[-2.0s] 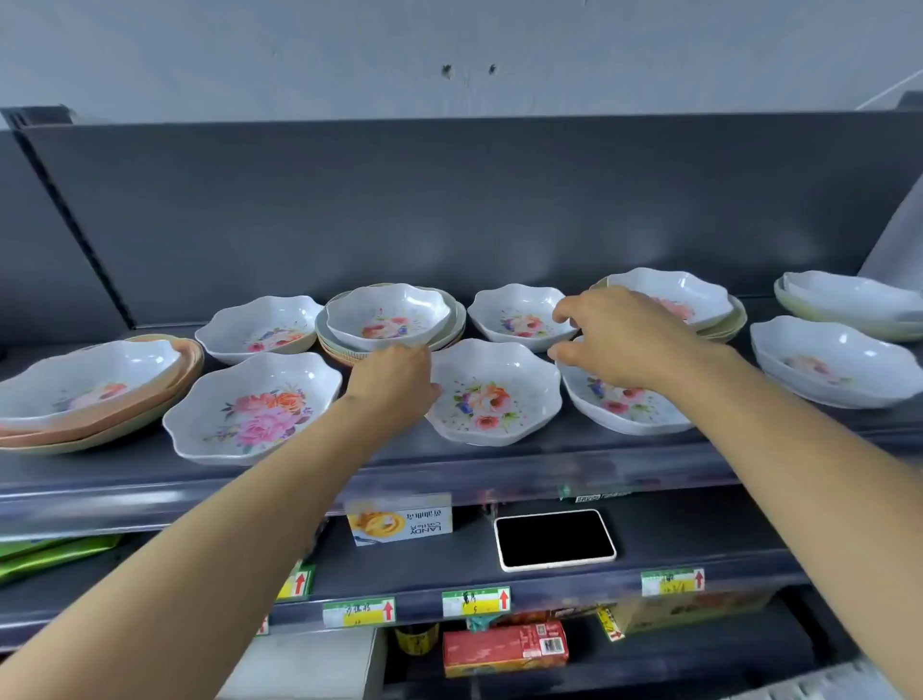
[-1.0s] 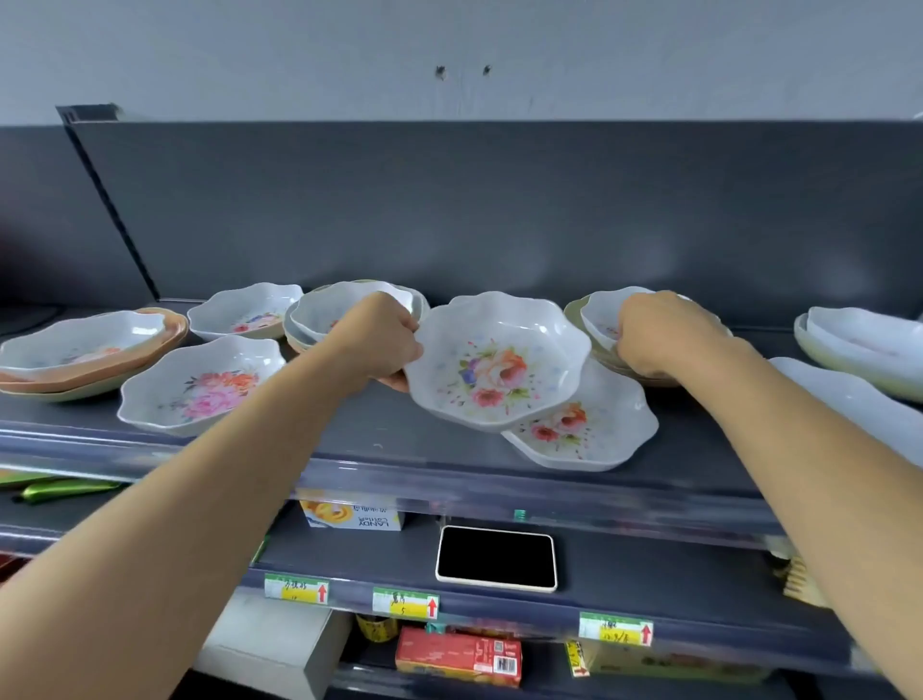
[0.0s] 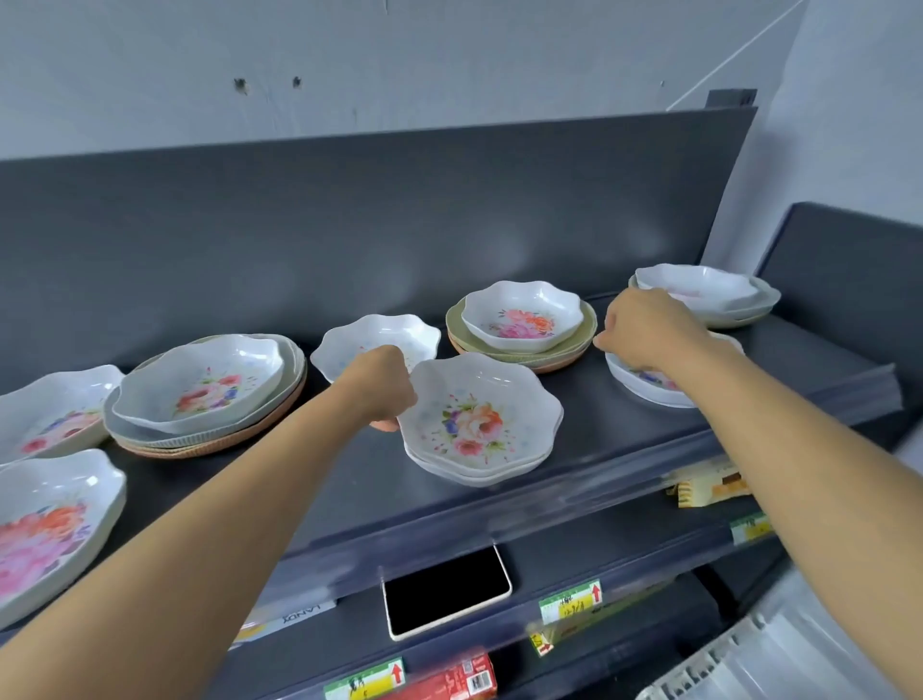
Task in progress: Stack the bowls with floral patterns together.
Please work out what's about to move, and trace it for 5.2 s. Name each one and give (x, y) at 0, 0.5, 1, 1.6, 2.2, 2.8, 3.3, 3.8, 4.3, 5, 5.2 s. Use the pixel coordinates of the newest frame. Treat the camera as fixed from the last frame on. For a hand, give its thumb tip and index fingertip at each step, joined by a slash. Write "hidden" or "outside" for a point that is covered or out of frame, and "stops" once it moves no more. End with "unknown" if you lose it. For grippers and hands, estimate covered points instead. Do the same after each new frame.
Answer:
white floral bowl: (480, 414) (483, 440) (483, 440) (483, 440) (483, 440) (483, 440) (483, 440) (483, 440) (483, 440) hidden hidden
white floral bowl: (656, 380) (656, 380) (687, 358) (831, 254) (843, 255) (829, 212) (626, 217) (502, 274) (485, 318) (485, 378) (486, 394)
white bowl with pink flowers: (695, 286) (695, 286) (695, 286) (695, 286) (701, 284) (674, 253) (530, 299) (478, 390) (481, 440) stops
left hand: (396, 401)/(396, 393) (523, 334)/(521, 329) (621, 307)/(616, 307) (666, 280)/(659, 289) (646, 284)/(659, 284) (600, 251)/(617, 252) (432, 291)/(447, 298) (370, 388)/(386, 383) (382, 397)/(386, 398) (352, 361)/(356, 369) (353, 360)/(354, 374)
right hand: (618, 334)/(627, 343) (724, 341)/(736, 349) (755, 371)/(759, 373) (907, 293)/(900, 288) (919, 300)/(906, 293) (898, 259)/(877, 253) (694, 250)/(678, 243) (595, 276)/(580, 280) (581, 309)/(570, 310) unknown

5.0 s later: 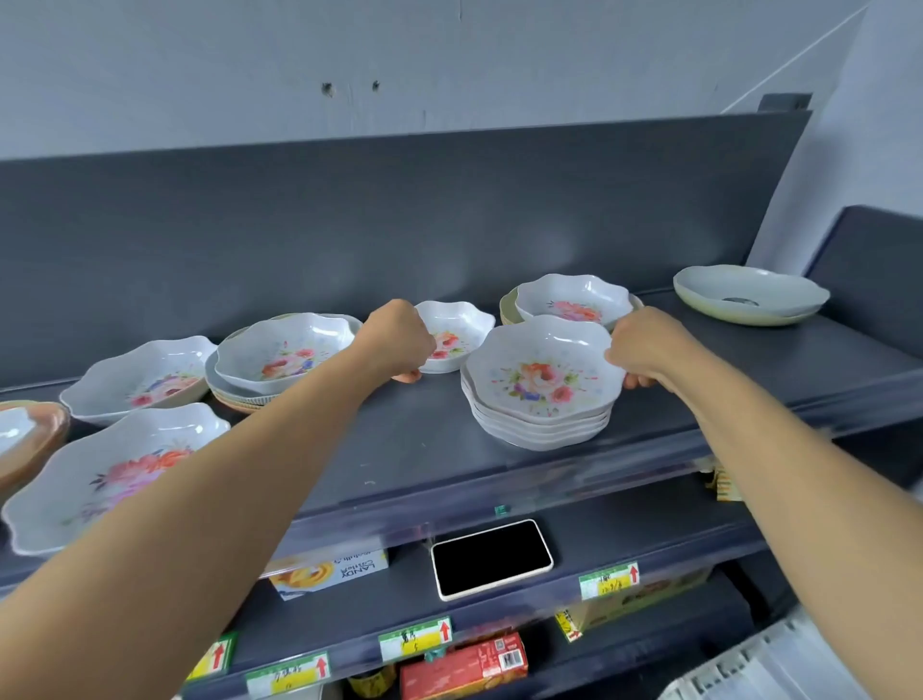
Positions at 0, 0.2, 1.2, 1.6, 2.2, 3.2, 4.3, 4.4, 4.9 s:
white floral bowl: (542, 358) (542, 373) (534, 392) (534, 392) (534, 392) (534, 392) hidden hidden hidden
white floral bowl: (453, 333) (453, 333) (453, 333) (460, 313) (472, 280) (539, 368) (548, 404) hidden hidden
white bowl with pink flowers: (574, 300) (574, 300) (574, 300) (571, 303) (593, 246) (592, 276) (543, 360) (544, 362) (526, 367)
left hand: (423, 336)/(428, 343) (425, 335)/(428, 346) (410, 363)/(421, 354) unknown

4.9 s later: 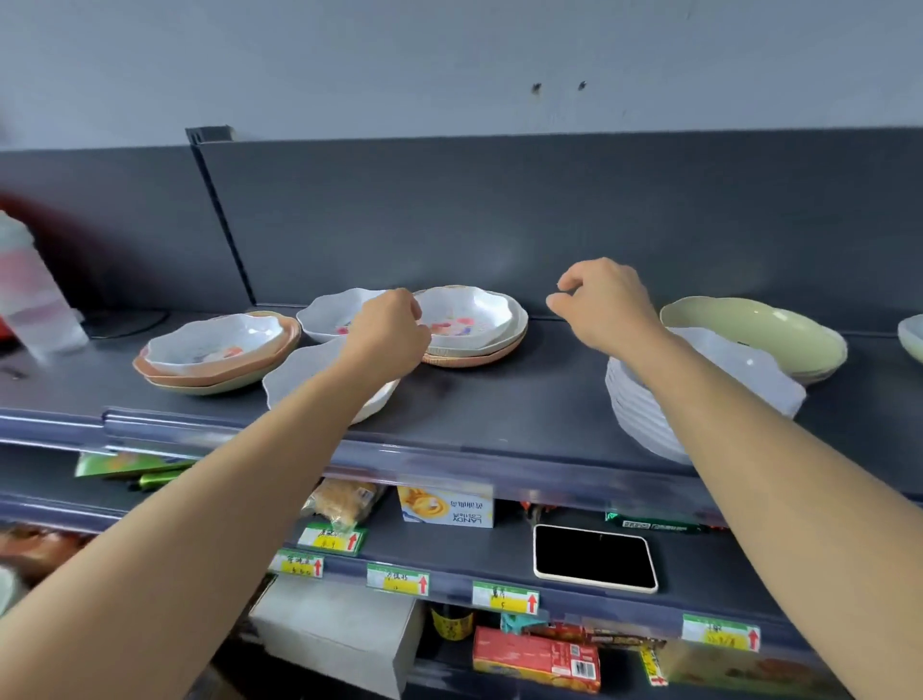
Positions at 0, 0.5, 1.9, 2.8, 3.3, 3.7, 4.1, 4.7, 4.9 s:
white bowl with pink flowers: (310, 378) (310, 378) (347, 340) (692, 335) (689, 374) (680, 412) hidden hidden hidden
white floral bowl: (459, 316) (459, 316) (460, 318) (833, 217) (749, 296) (717, 335) (690, 368) stops
white floral bowl: (215, 343) (215, 343) (215, 343) (215, 343) (215, 343) (215, 343) (215, 343) (215, 343) (244, 348)
left hand: (415, 324)/(417, 316) (270, 378)/(252, 380) (246, 337)/(253, 347) (585, 295)/(591, 294) (620, 326)/(606, 340) unknown
right hand: (560, 295)/(572, 290) (420, 316)/(434, 314) (507, 319)/(501, 315) outside (906, 315)/(868, 312) unknown

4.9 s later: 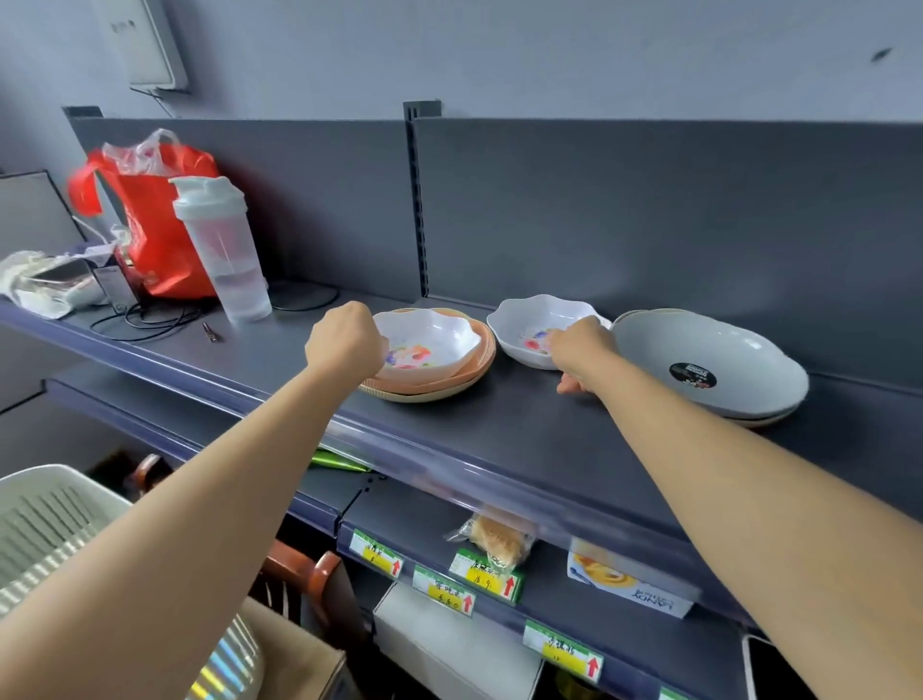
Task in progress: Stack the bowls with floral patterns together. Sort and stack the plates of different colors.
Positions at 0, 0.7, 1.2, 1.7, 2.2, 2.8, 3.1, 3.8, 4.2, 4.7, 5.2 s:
white floral bowl: (541, 331) (539, 291) (647, 238) outside outside outside stops
white floral bowl: (421, 345) (409, 342) (489, 302) (869, 323) outside outside outside outside stops
left hand: (372, 340)/(363, 343) (333, 342)/(337, 341) (390, 299)/(396, 299) (692, 297)/(715, 298) (834, 297)/(861, 296) outside outside outside outside (918, 387)/(886, 395) (916, 397)/(900, 409)
right hand: (561, 342)/(576, 336) (579, 307)/(598, 293) (722, 273)/(733, 244) outside outside outside outside outside outside outside outside

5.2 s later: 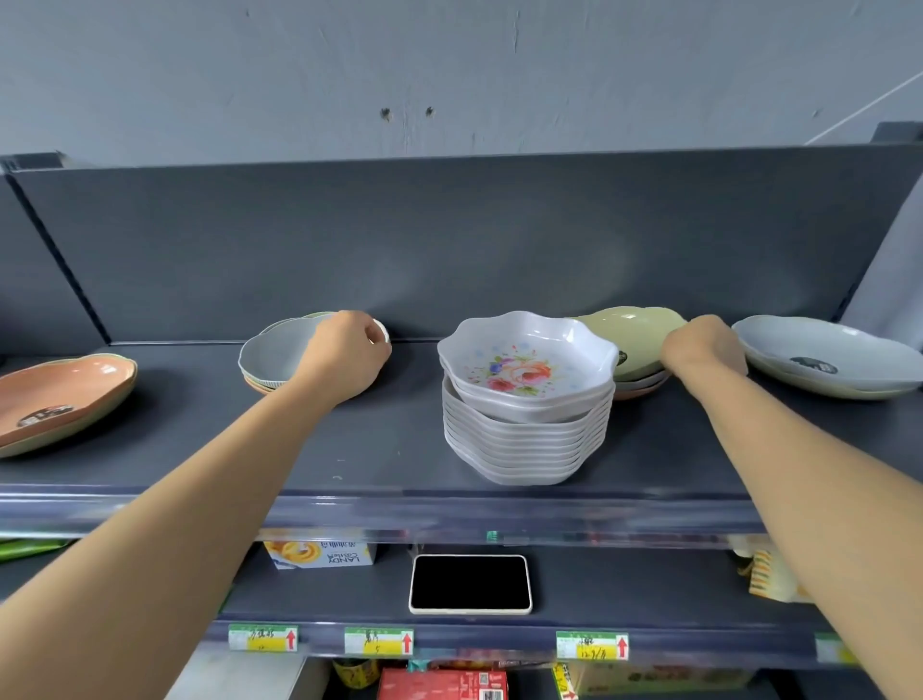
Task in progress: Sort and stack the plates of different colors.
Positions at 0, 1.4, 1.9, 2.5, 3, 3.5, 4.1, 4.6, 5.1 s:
green scalloped plate: (632, 339) (193, 246) (106, 302) (155, 341) (145, 352) (180, 354) (118, 375) stops
orange scalloped plate: (61, 398) (61, 398) (61, 398) (61, 398) (61, 398) (61, 398) (61, 398) (34, 412) outside
green scalloped plate: (64, 433) (64, 433) (64, 433) (64, 433) (64, 433) (64, 433) (64, 433) (64, 433) (19, 432)
grey scalloped plate: (288, 349) (288, 349) (288, 349) (288, 349) (288, 349) (354, 346) (378, 349) stops
left hand: (375, 342)/(379, 351) (128, 352)/(143, 356) outside (69, 370)/(68, 376) (33, 385)/(34, 388) (30, 392)/(34, 390) outside outside outside
right hand: (691, 348)/(693, 345) (339, 236)/(352, 237) (245, 311)/(259, 304) (277, 330)/(283, 329) (260, 345)/(273, 337) (287, 348)/(300, 341) (147, 353)/(142, 365) (105, 382)/(115, 398) (104, 398)/(102, 412)

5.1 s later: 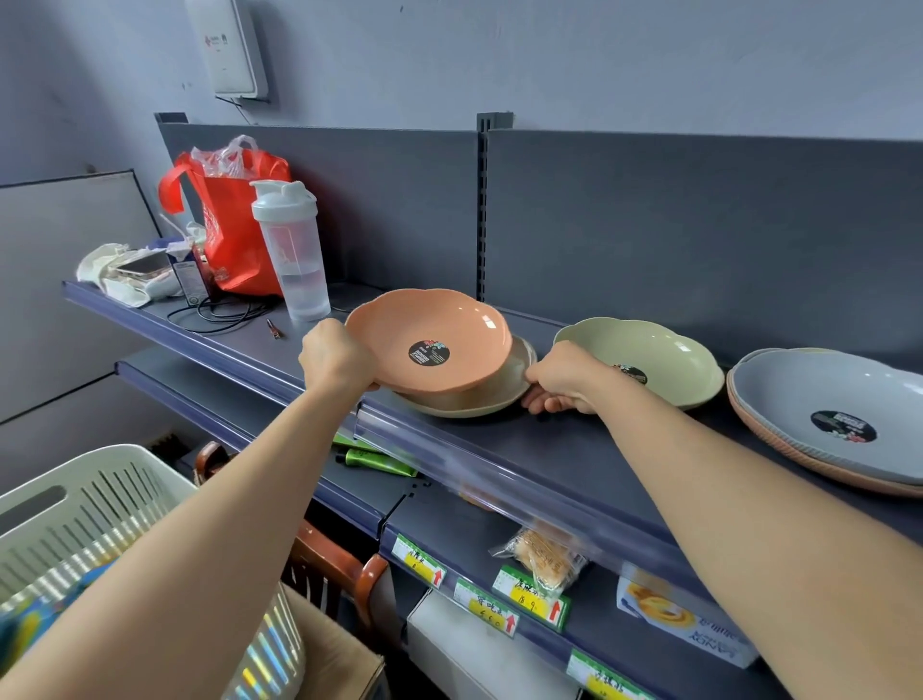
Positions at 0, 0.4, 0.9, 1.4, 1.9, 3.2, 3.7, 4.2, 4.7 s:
orange scalloped plate: (428, 341) (413, 301) (489, 295) (559, 305) (641, 320) (465, 368) stops
green scalloped plate: (473, 393) (500, 331) (640, 336) (658, 373) stops
grey scalloped plate: (836, 411) (836, 411) (836, 411) (836, 411) (833, 410) (708, 316) (848, 296) outside outside
left hand: (353, 369)/(357, 362) (335, 336)/(332, 324) (409, 333)/(413, 320) (471, 329)/(479, 324) (553, 334)/(557, 338) (397, 388)/(391, 388) (681, 366)/(679, 378) (784, 426)/(784, 438) (756, 418)/(746, 408)
right hand: (535, 378)/(526, 390) (564, 337)/(563, 333) (710, 367)/(704, 362) (766, 378)/(763, 380) outside (835, 365)/(836, 352) outside outside outside

